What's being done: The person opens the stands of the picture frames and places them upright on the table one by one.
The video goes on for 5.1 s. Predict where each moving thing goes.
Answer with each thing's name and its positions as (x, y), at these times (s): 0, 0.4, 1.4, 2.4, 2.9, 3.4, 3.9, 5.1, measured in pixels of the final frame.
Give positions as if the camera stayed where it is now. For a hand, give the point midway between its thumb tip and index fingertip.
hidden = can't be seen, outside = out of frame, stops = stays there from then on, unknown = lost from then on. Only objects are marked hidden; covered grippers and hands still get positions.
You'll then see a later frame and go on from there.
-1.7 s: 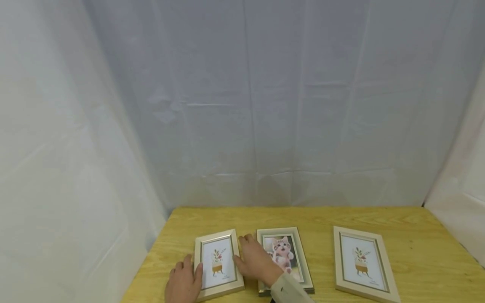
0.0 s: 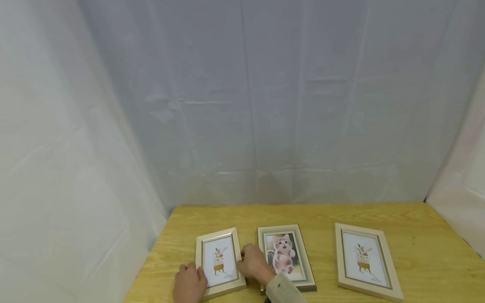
cream picture frame with plant print: (220, 262) (219, 261) (220, 261) (221, 260) (221, 258) (221, 258) (221, 256) (222, 248)
left hand: (193, 266) (193, 265) (192, 264) (194, 263) (194, 261) (193, 260) (194, 258) (197, 248)
right hand: (236, 260) (236, 261) (237, 260) (241, 258) (241, 257) (242, 255) (240, 258) (240, 251)

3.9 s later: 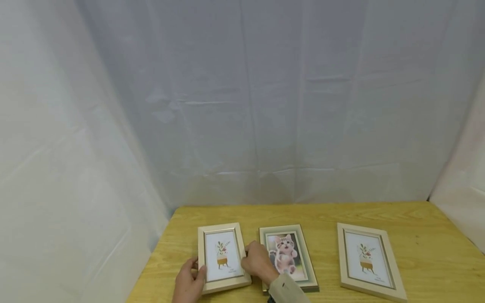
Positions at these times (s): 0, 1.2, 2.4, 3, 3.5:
cream picture frame with plant print: (223, 257) (223, 248) (225, 245) stops
left hand: (196, 258) (199, 248) (201, 246) (204, 246) (206, 247)
right hand: (241, 258) (242, 252) (238, 241) (234, 230) (226, 222)

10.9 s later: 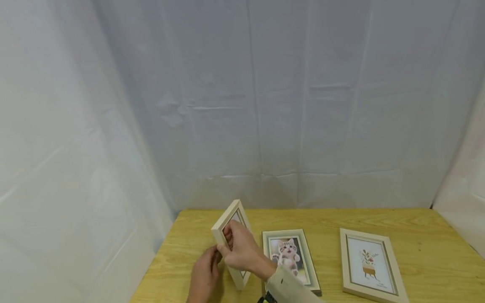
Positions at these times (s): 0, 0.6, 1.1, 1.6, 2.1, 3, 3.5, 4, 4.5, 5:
left hand: (213, 248) (211, 246) (209, 248) (209, 250) (210, 253) (206, 253) stops
right hand: (216, 239) (215, 241) (214, 244) (212, 245) (209, 247) (203, 246) (202, 243) (202, 240) (201, 237) (203, 233)

